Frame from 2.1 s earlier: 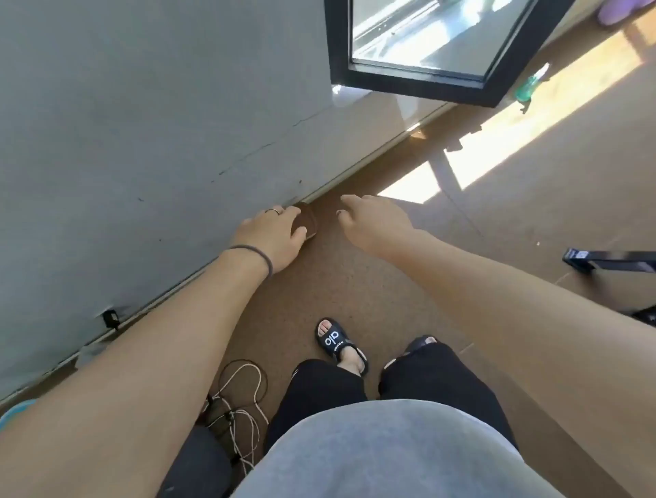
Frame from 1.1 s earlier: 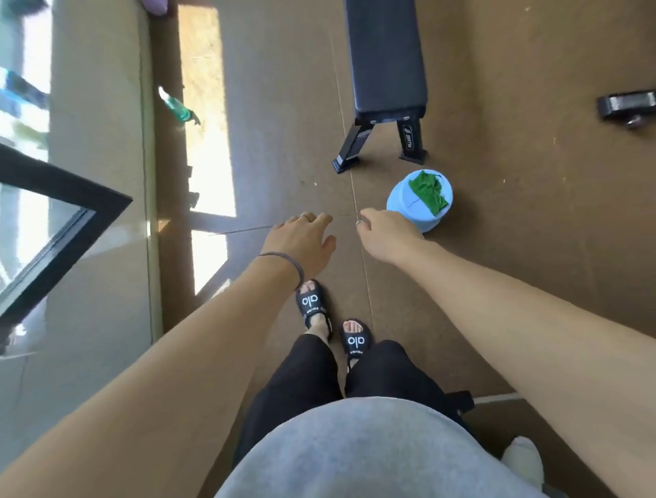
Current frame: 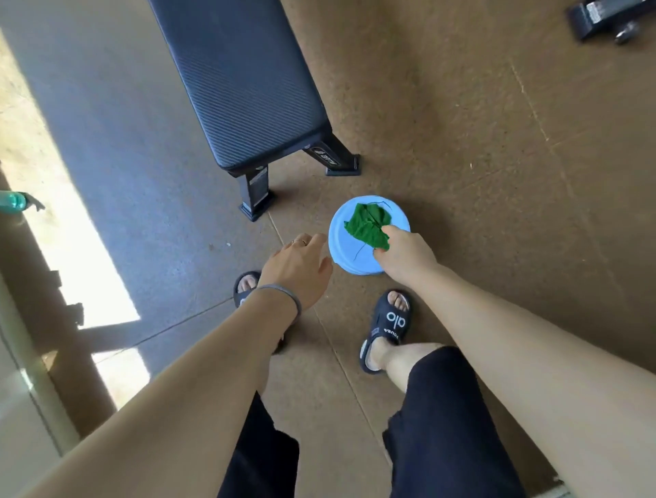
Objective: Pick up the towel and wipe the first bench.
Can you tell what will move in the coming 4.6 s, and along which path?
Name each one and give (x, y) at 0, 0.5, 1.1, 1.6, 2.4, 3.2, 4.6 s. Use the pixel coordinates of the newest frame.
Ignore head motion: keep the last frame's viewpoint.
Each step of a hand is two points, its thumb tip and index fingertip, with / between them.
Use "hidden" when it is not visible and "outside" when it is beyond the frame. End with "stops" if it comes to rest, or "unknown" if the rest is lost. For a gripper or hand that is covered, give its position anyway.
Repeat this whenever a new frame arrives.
green towel: (368, 225) (363, 222) (313, 223) (211, 147) (202, 65) (250, 112) (260, 93)
left hand: (327, 255)/(324, 235) (332, 236)/(332, 222) (303, 222)/(306, 173) (171, 125)/(160, 127) (167, 47)/(161, 17) (228, 54)/(245, 45) (223, 50)/(242, 39)
right hand: (378, 247)/(381, 241) (366, 236)/(373, 223) (317, 204)/(317, 198) (194, 101)/(206, 97) (204, 72)/(222, 68) (233, 85)/(266, 86) (245, 68)/(273, 66)

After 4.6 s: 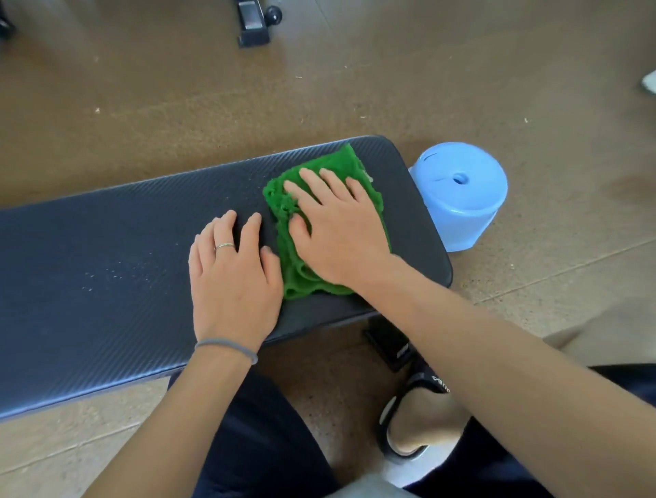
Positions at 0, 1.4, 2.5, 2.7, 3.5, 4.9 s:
green towel: (322, 221) (367, 177) (377, 196) (399, 256) (330, 285) (258, 267)
left hand: (258, 247)/(245, 219) (256, 246)/(247, 220) (257, 247)/(247, 220) (260, 247)/(248, 220) (216, 247)/(205, 222) (171, 277)/(163, 245)
right hand: (298, 214)/(295, 187) (368, 149)/(385, 135) (383, 167)/(391, 142) (407, 236)/(422, 206) (293, 290)/(295, 256) (218, 273)/(213, 241)

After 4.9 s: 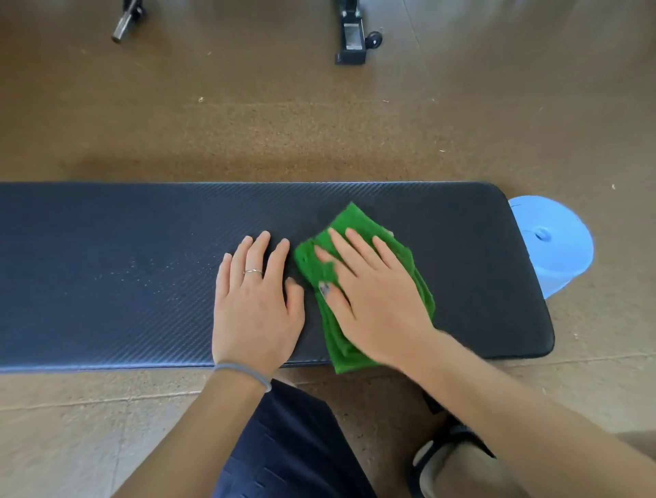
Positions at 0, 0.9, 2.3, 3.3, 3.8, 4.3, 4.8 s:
green towel: (361, 285) (407, 212) (304, 254) (228, 250) (314, 218) (220, 217) (167, 239)
left hand: (285, 277)/(277, 244) (274, 275)/(275, 245) (150, 276)/(162, 256) (137, 278)/(157, 257) (136, 280)/(156, 259) (138, 277)/(155, 262) outside/(20, 278)
right hand: (327, 284)/(321, 251) (390, 182)/(402, 192) (264, 236)/(277, 213) (188, 235)/(196, 215) (285, 194)/(303, 192) (183, 205)/(194, 185) (115, 237)/(122, 212)

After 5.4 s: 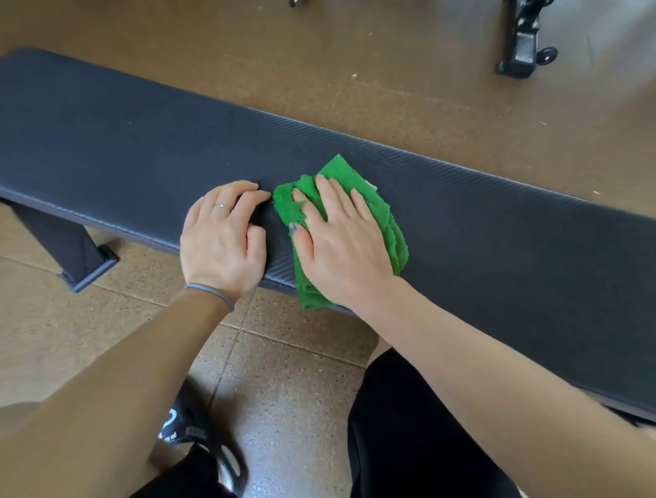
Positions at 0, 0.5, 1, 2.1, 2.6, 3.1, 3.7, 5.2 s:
green towel: (339, 232) (340, 230) (323, 197) (337, 210) (263, 225) (217, 209) (203, 192) (307, 151)
left hand: (251, 224)/(261, 198) (248, 226)/(259, 197) (248, 227)/(259, 199) (252, 229)/(261, 202) (137, 169)/(134, 173) (129, 165)/(138, 172) (125, 159)/(139, 169) (129, 159)/(139, 173)
right hand: (300, 227)/(306, 202) (301, 216)/(308, 194) (290, 183)/(295, 167) (301, 194)/(309, 175) (220, 211)/(245, 189) (182, 190)/(207, 167) (164, 171)/(191, 150) (282, 112)/(302, 134)

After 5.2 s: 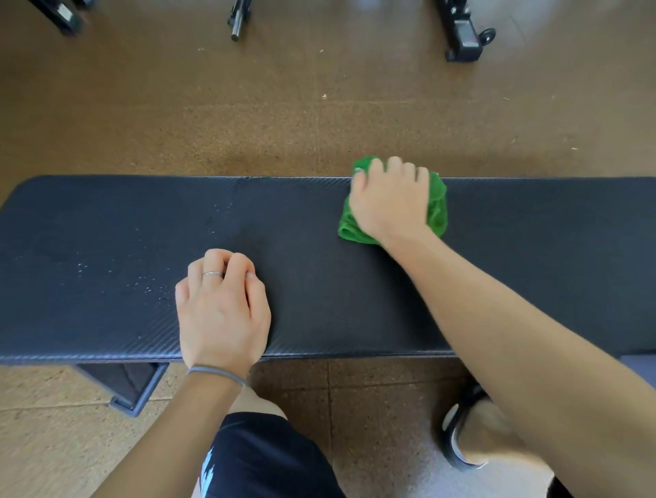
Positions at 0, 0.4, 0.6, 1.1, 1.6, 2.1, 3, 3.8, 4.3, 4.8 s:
green towel: (393, 202) (384, 212) (390, 215) (365, 245) (427, 246) (377, 253) (293, 317) (256, 299) (224, 250) (196, 214)
left hand: (243, 274)/(247, 282) (240, 278)/(247, 284) (243, 275)/(246, 283) (246, 276)/(246, 282) (247, 278)/(246, 284) (245, 275)/(244, 281) (165, 276)/(171, 277) (159, 276)/(172, 280) (155, 274)/(164, 278) (153, 277)/(160, 282)
right hand: (362, 173)/(375, 185) (363, 188)/(373, 180) (359, 203)/(371, 181) (334, 235)/(338, 209) (404, 234)/(411, 209) (341, 241)/(348, 216) (242, 344)/(242, 300) (235, 320)/(224, 288) (199, 266)/(196, 239) (173, 209)/(170, 190)

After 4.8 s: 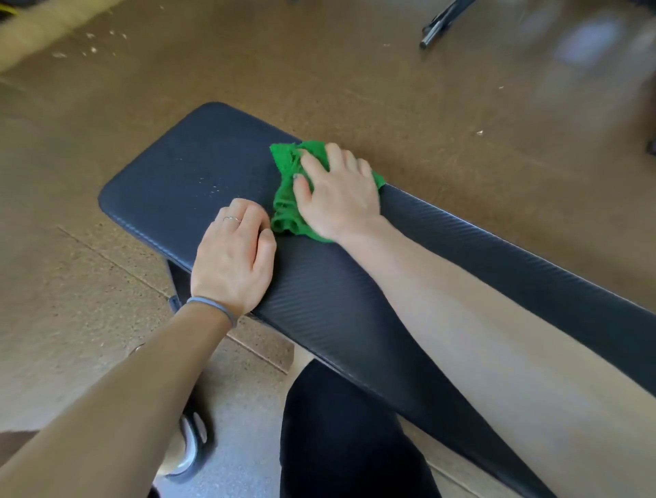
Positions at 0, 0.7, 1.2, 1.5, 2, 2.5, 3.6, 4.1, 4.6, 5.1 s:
green towel: (318, 191) (316, 170) (328, 187) (305, 238) (260, 214) (229, 244) (204, 242) (203, 215) (202, 206) (254, 145)
left hand: (262, 228)/(263, 234) (267, 231)/(269, 237) (192, 206)/(187, 191) (160, 196)/(132, 167) (154, 197)/(149, 178) (96, 196)/(86, 185) (120, 211)/(111, 201) (116, 210)/(107, 205) (111, 208)/(104, 203) (131, 211)/(95, 208)
right hand: (303, 178)/(308, 160) (305, 152)/(319, 142) (312, 177)/(321, 160) (281, 246)/(286, 219) (237, 228)/(240, 202) (198, 268)/(200, 226) (209, 275)/(172, 251) (180, 222)/(189, 196) (175, 213)/(184, 192) (245, 135)/(259, 118)

